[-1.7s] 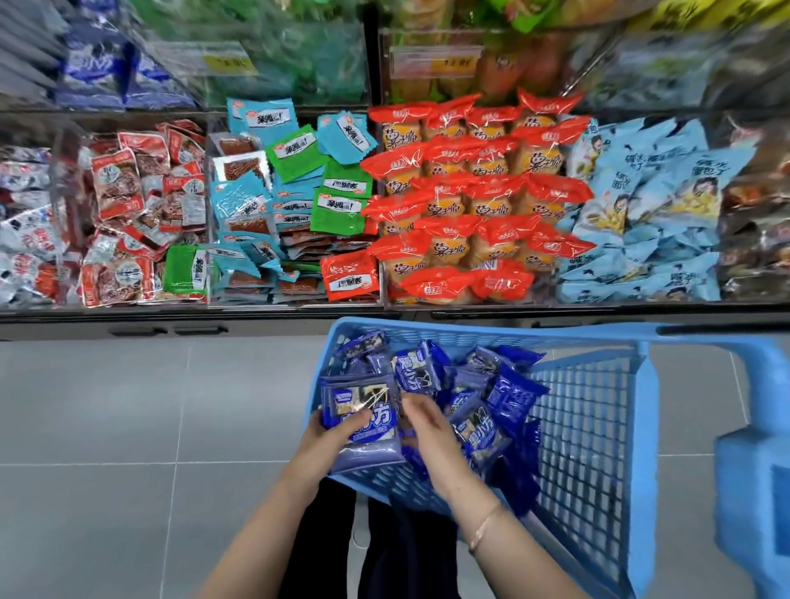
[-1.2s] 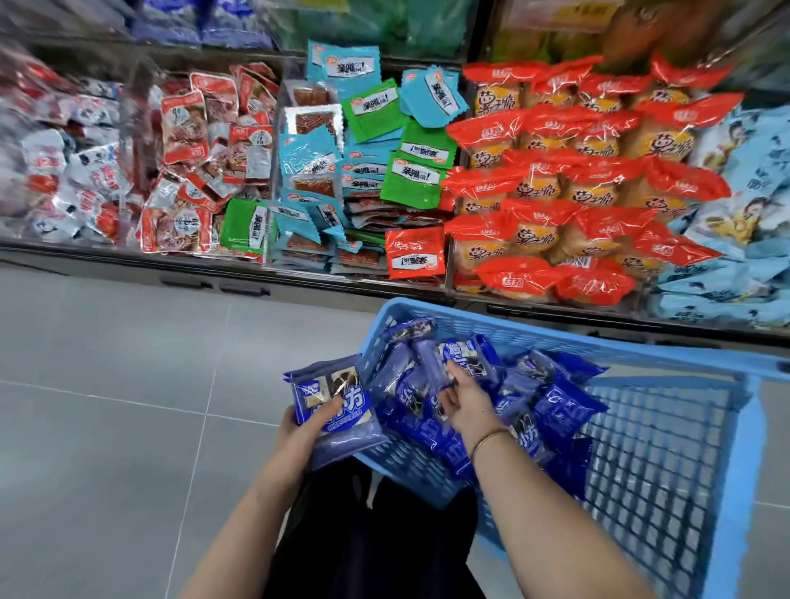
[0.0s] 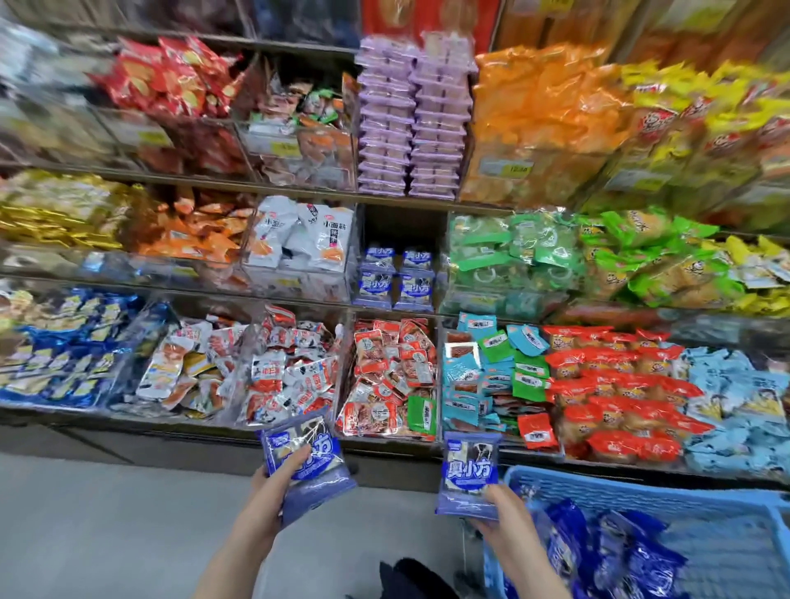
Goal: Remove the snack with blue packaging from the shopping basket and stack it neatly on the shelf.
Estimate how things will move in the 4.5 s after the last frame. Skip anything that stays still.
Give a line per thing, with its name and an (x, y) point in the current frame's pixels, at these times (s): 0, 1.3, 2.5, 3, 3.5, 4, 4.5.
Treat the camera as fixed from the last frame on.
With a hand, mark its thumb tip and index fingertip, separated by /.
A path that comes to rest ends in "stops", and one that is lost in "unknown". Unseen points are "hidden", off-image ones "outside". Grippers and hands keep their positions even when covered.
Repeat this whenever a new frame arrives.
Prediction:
stack of blue snack packets: (306, 463) (304, 299) (318, 285) (319, 290) (324, 301) (319, 303) (321, 292)
blue snack packet: (469, 473) (391, 249) (379, 251) stops
blue snack packet: hidden hidden hidden (341, 254) (412, 260) (415, 255) (416, 254)
left hand: (312, 452)/(306, 449) (300, 229)/(292, 254) (309, 226)/(304, 250) (314, 239)/(305, 255) (311, 239)/(305, 258) (311, 241)/(307, 257) (314, 244)/(293, 258)
right hand: (479, 495)/(474, 492) (399, 261)/(405, 256) (314, 250)/(323, 249) (348, 248)/(346, 254) (415, 264)/(412, 270) (416, 251)/(418, 257) (318, 258)/(329, 258)

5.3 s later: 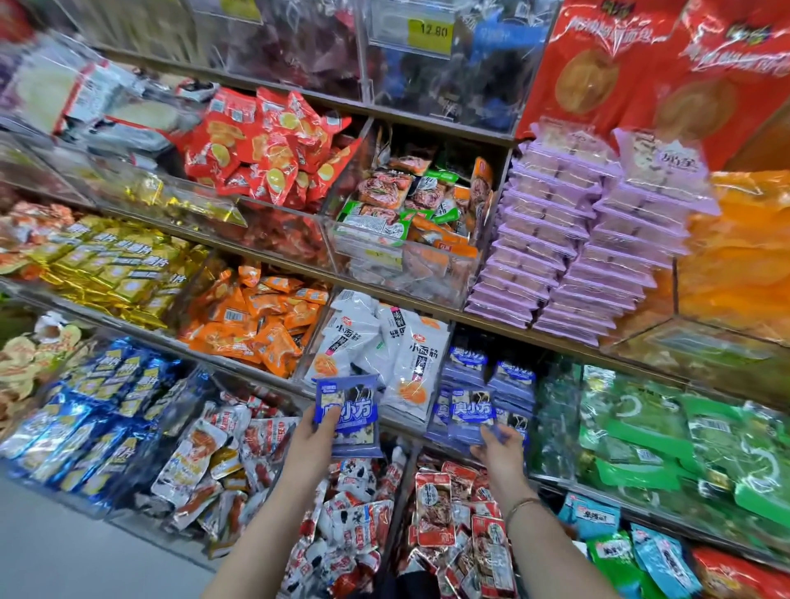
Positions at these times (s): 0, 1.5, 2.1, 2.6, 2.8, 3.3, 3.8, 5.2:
stack of blue snack packets: (348, 415) (507, 427) (507, 427) (507, 427) (507, 427) (507, 427) (507, 427) hidden
blue snack packet: (472, 415) (455, 412) (455, 412) (455, 412) (455, 412) (455, 412) (455, 412) hidden
left hand: (337, 406)/(336, 400) (402, 410)/(379, 391) (404, 409)/(380, 389) (404, 413)/(381, 381) (401, 419)/(378, 379) outside outside outside
right hand: (483, 430)/(492, 428) (505, 468)/(511, 462) (507, 455)/(497, 408) (494, 460)/(498, 412) (486, 452)/(500, 417) outside outside outside

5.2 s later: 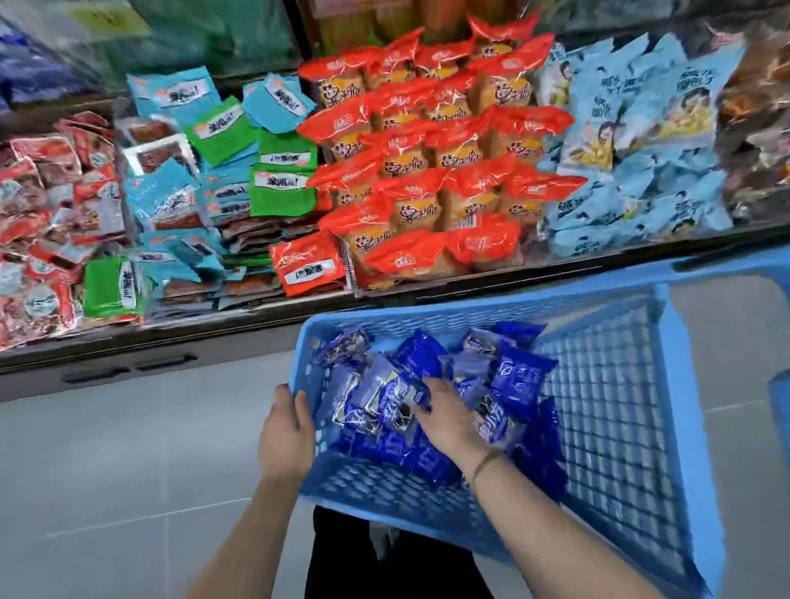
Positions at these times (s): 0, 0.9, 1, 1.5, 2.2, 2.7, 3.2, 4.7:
stack of blue snack packets: (393, 398) (364, 415) (360, 426) (419, 409) (377, 427) (371, 427) (376, 412) (271, 435)
blue snack packet: (491, 421) (491, 421) (491, 421) (491, 421) (484, 419) (491, 419) (449, 438) (278, 420)
left hand: (300, 392)/(299, 408) (342, 411)/(297, 369) (369, 436)/(341, 375) (391, 415)/(387, 384) (389, 425)/(364, 401) (378, 420)/(359, 408) (383, 405)/(369, 389) (278, 436)/(263, 418)
right hand: (411, 401)/(424, 380) (358, 436)/(360, 394) (363, 449)/(356, 404) (420, 411)/(427, 387) (480, 426)/(469, 430) (489, 429)/(484, 427) (454, 424)/(449, 388) (375, 375)/(371, 362)

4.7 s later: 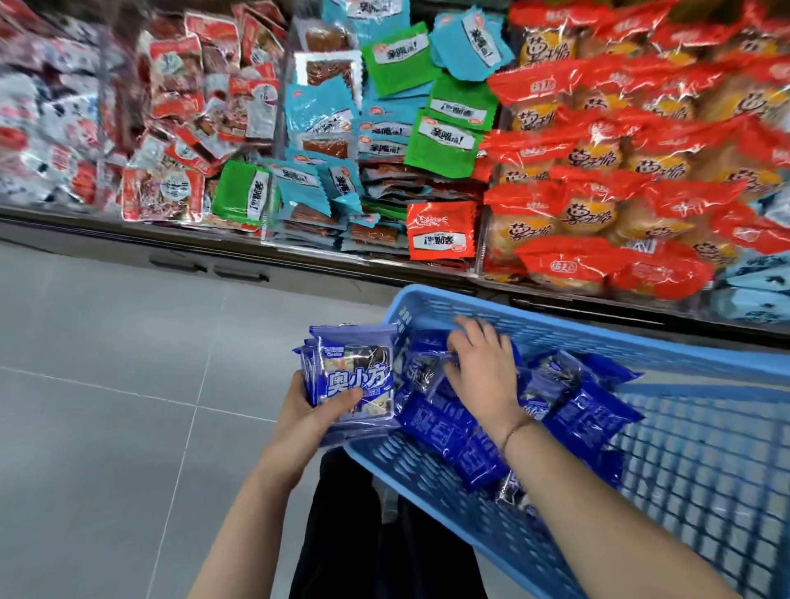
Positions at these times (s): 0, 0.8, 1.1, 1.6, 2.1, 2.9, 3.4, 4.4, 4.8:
stack of blue snack packets: (349, 389) (193, 470) (35, 406) outside outside outside outside outside outside
blue snack packet: (355, 375) (160, 475) outside outside outside outside outside outside outside
blue snack packet: (475, 352) (540, 440) (309, 368) outside outside outside outside outside outside
left hand: (362, 395)/(341, 368) (194, 478)/(212, 445) (38, 400)/(69, 382) outside outside outside outside outside outside
right hand: (450, 363)/(452, 349) (548, 487)/(575, 442) (345, 418)/(357, 422) outside outside outside outside outside outside

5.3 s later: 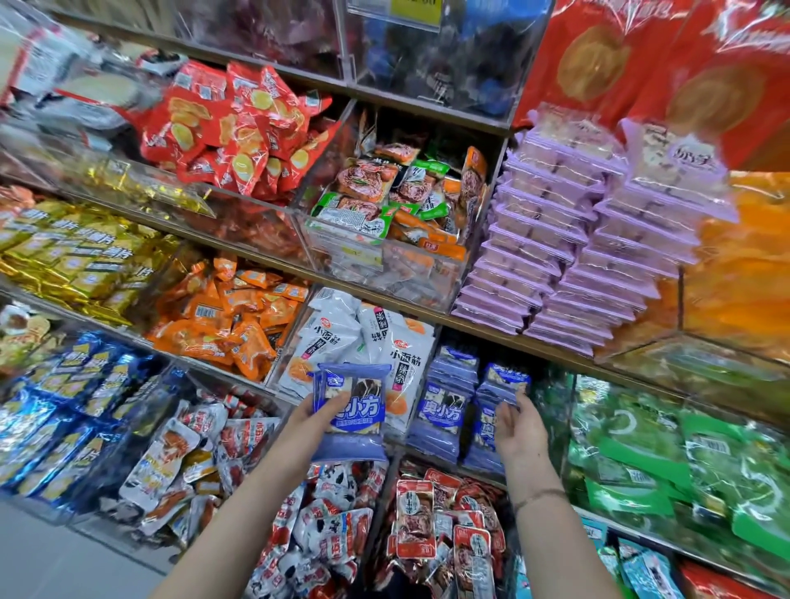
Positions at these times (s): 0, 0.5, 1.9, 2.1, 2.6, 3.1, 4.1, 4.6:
stack of blue snack packets: (349, 411) (350, 413) (346, 414) (368, 412) (454, 421) (508, 387) (510, 380) (512, 387)
blue snack packet: hidden (355, 407) (505, 387) (507, 387) (507, 387) hidden hidden hidden
left hand: (348, 389)/(337, 387) (352, 392)/(347, 390) (337, 392)/(338, 387) (356, 392)/(349, 383) (395, 404)/(360, 367) (393, 408)/(358, 365) (392, 406)/(359, 368) (407, 461)/(386, 447)
right hand: (509, 390)/(509, 394) (357, 427)/(369, 426) (466, 400)/(483, 378) (417, 449)/(413, 439) (467, 453)/(465, 447) (519, 407)/(515, 402) (495, 399)/(487, 385) (504, 510)/(501, 511)

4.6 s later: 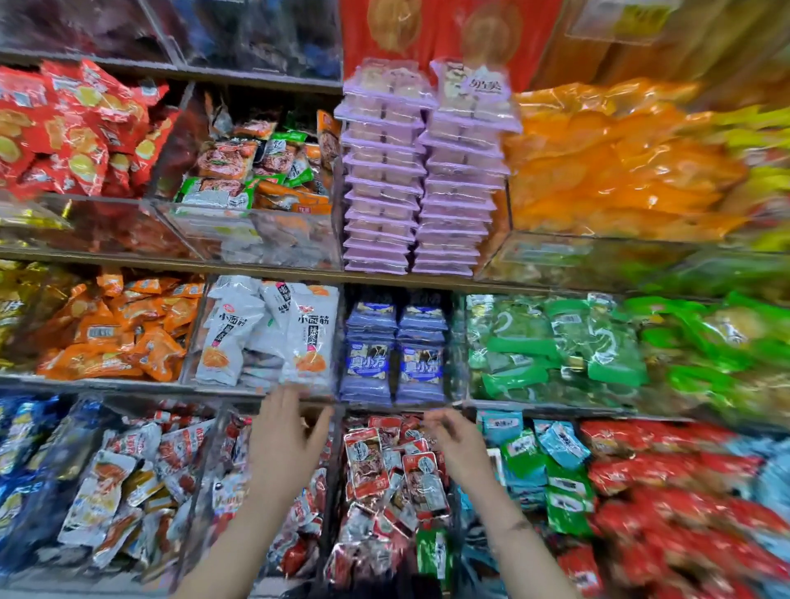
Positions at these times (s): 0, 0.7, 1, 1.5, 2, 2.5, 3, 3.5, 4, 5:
left hand: (327, 404)/(310, 402) outside outside outside outside outside outside outside outside outside
right hand: (426, 422)/(421, 423) outside outside outside outside outside outside outside outside outside

